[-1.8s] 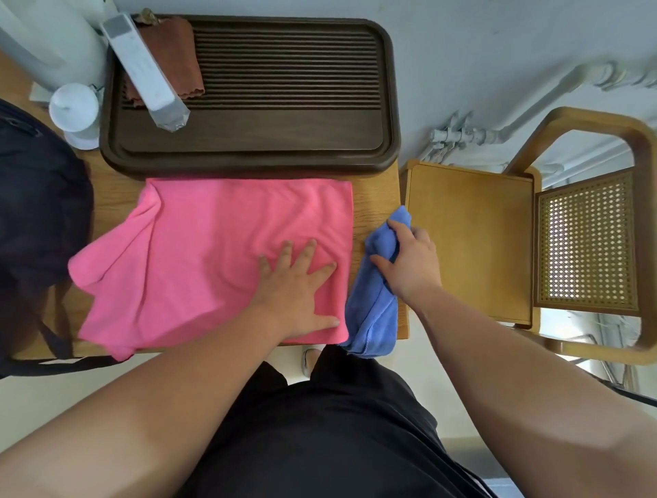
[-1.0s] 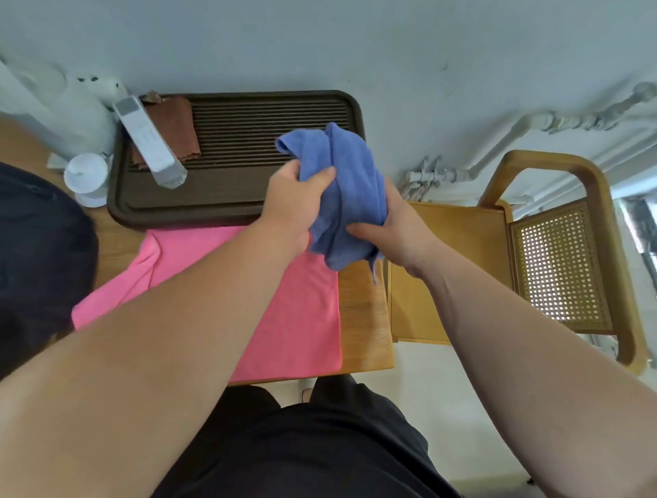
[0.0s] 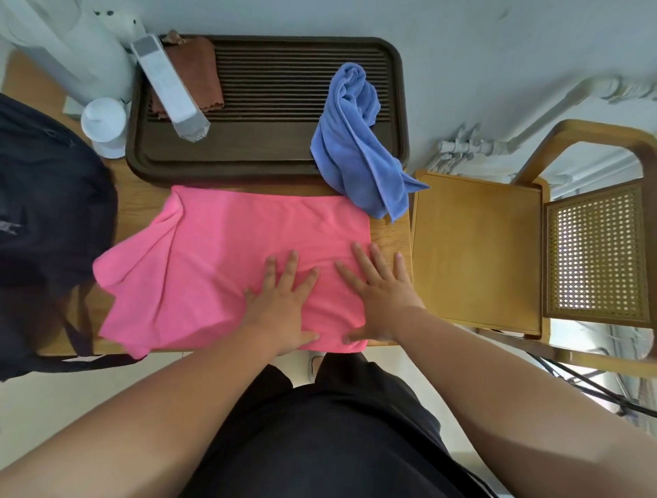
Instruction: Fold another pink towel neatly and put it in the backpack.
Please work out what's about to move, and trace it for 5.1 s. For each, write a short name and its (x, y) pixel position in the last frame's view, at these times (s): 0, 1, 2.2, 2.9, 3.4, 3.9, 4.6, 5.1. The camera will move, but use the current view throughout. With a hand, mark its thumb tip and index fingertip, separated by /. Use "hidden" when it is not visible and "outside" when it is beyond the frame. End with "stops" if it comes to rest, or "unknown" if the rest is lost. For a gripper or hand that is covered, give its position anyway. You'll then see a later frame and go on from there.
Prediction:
pink towel: (241, 269) (238, 291) (243, 296) (259, 285) (237, 297) (267, 283) (235, 281) (182, 281)
left hand: (321, 335)/(316, 266) (190, 293)/(156, 264) (240, 305)/(218, 289) (212, 338)/(211, 319) (201, 339)/(187, 345) (265, 301)/(261, 300) (239, 319)/(200, 246) (200, 303)/(194, 252)
right hand: (343, 335)/(341, 257) (274, 317)/(277, 265) (214, 260)/(256, 222) (278, 271)/(280, 272) (267, 231)/(253, 239) (293, 234)/(307, 199) (252, 309)/(269, 236) (251, 276)/(266, 229)

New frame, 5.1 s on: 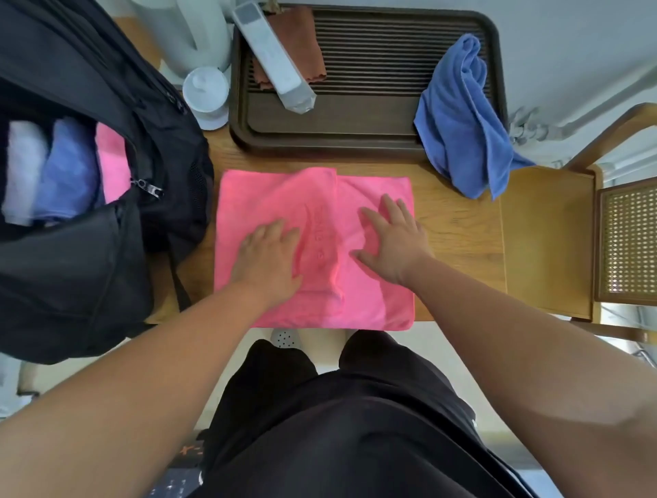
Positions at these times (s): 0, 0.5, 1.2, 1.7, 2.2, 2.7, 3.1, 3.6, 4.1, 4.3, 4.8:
pink towel: (316, 249) (316, 248) (314, 251) (326, 252) (337, 253) (347, 251) (350, 251) (357, 246) (347, 250) stops
left hand: (305, 275)/(296, 225) (333, 320)/(321, 301) (316, 312)/(313, 310) (359, 318)/(350, 318) (385, 319)/(387, 327) (405, 320)/(407, 320) (373, 274)/(363, 245) (366, 281)/(337, 201) (350, 299)/(315, 214) (338, 310)/(312, 223) (295, 192)/(296, 170)
right hand: (354, 250)/(365, 205) (356, 240)/(359, 209) (316, 238)/(326, 200) (359, 225)/(367, 191) (388, 255)/(401, 219) (406, 246)/(420, 218) (399, 207)/(404, 193) (413, 211)/(425, 183) (369, 240)/(375, 196) (371, 258)/(378, 207) (387, 192)/(382, 177)

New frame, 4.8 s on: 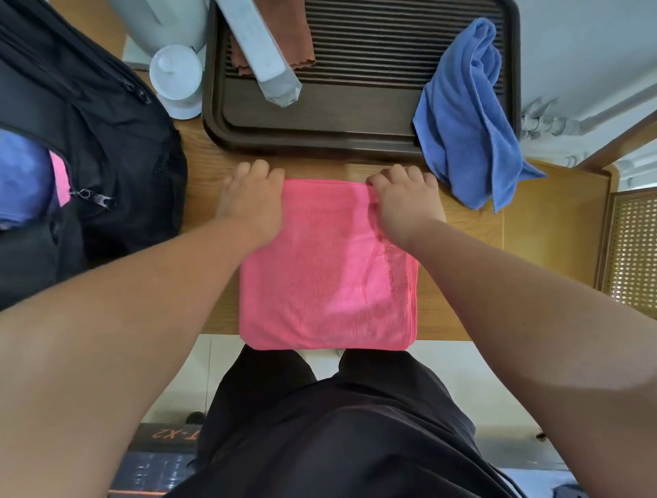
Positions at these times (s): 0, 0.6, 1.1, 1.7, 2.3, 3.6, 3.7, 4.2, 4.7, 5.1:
pink towel: (328, 264) (324, 235) (324, 273) (320, 278) (322, 277) (322, 277) (341, 280) (373, 283) (380, 283) (379, 282)
left hand: (276, 196)/(278, 169) (251, 159)/(263, 160) (241, 276)/(245, 279) (239, 317)/(240, 315) (300, 284)/(280, 235) (278, 261)/(276, 245) (304, 261)/(302, 241) (418, 268)/(413, 260) (390, 294)/(356, 238) (407, 312)/(360, 238)
right hand: (378, 199)/(375, 180) (400, 162)/(393, 163) (395, 280)/(391, 278) (383, 332)/(376, 310) (334, 290)/(357, 243) (300, 282)/(319, 236) (324, 275)/(332, 238) (421, 265)/(407, 253) (401, 276)/(397, 236) (399, 295)/(380, 257)

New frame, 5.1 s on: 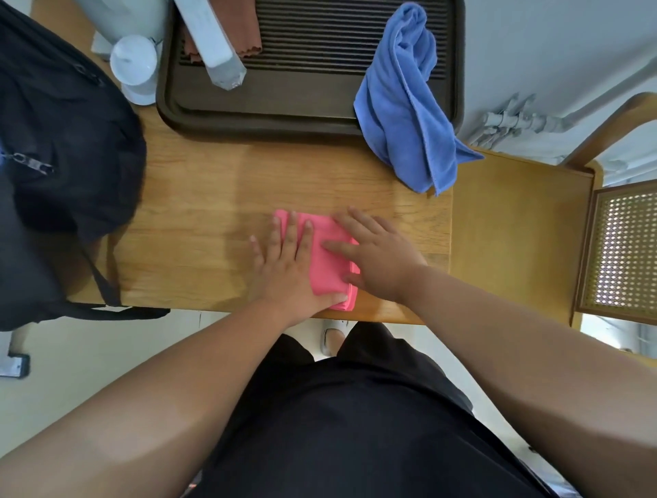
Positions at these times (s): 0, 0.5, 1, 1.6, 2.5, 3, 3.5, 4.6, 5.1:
pink towel: (320, 261) (315, 241) (315, 246) (303, 239) (312, 236) (286, 243) outside outside outside
black backpack: (56, 169) (56, 169) (56, 169) (56, 169) (56, 169) (56, 169) (56, 169) (14, 145) (18, 145)
left hand: (347, 292)/(303, 218) (296, 259)/(262, 208) (308, 238)/(315, 198) (301, 268)/(298, 216) (310, 234)/(303, 195) (267, 255)/(264, 236) outside outside outside
right hand: (340, 275)/(324, 238) (328, 246)/(342, 237) (332, 248)/(339, 197) (344, 289)/(331, 249) (313, 239)/(324, 197) (309, 252)/(309, 228) (50, 128)/(128, 67) outside outside

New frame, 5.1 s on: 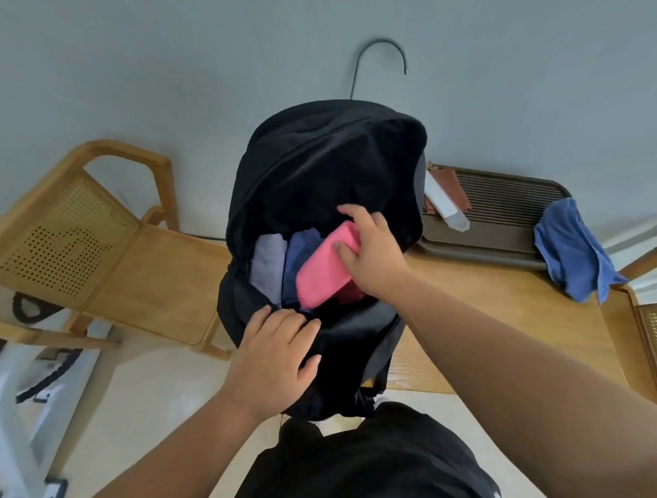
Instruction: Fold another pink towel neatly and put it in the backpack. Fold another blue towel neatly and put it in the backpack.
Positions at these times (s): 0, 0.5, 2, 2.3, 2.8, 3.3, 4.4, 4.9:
pink towel: (327, 266) (297, 307) (284, 317) (287, 313) (293, 309) (299, 308) stops
blue towel: (574, 249) (574, 249) (574, 249) (574, 249) (574, 249) (574, 249) (594, 333) (579, 347)
black backpack: (318, 257) (323, 252) (326, 253) (330, 249) (320, 254) (280, 260) stops
left hand: (316, 355)/(314, 323) (286, 351)/(300, 338) (284, 352)/(299, 342) (283, 348)/(299, 336) (304, 344)/(311, 326) (481, 291)/(469, 282) (649, 301)/(650, 297) (612, 336)/(607, 329)
right hand: (341, 242)/(340, 210) (316, 310)/(308, 286) (302, 328)/(266, 321) (304, 328)/(300, 322) (314, 314)/(307, 309) (488, 271)/(482, 266) outside outside

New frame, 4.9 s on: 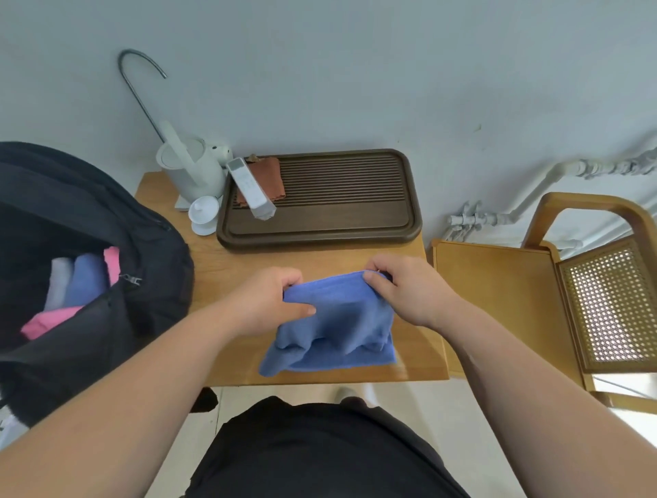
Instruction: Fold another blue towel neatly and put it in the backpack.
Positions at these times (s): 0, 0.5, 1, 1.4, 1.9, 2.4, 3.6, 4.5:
blue towel: (334, 323) (289, 374) (313, 451) (336, 367) (347, 342) (345, 321) (343, 311) (349, 311)
left hand: (312, 309)/(288, 303) (254, 373)/(223, 381) (243, 436)/(224, 429) (300, 342)/(291, 350) (307, 291)/(297, 302) (319, 275)/(319, 259) (255, 302)/(256, 306) (266, 315)/(265, 316)
right hand: (367, 272)/(373, 286) (338, 370)/(353, 384) (364, 422)/(387, 431) (406, 335)/(416, 345) (404, 281)/(414, 292) (366, 297)/(376, 266) (317, 347)/(313, 313) (298, 312)/(309, 315)

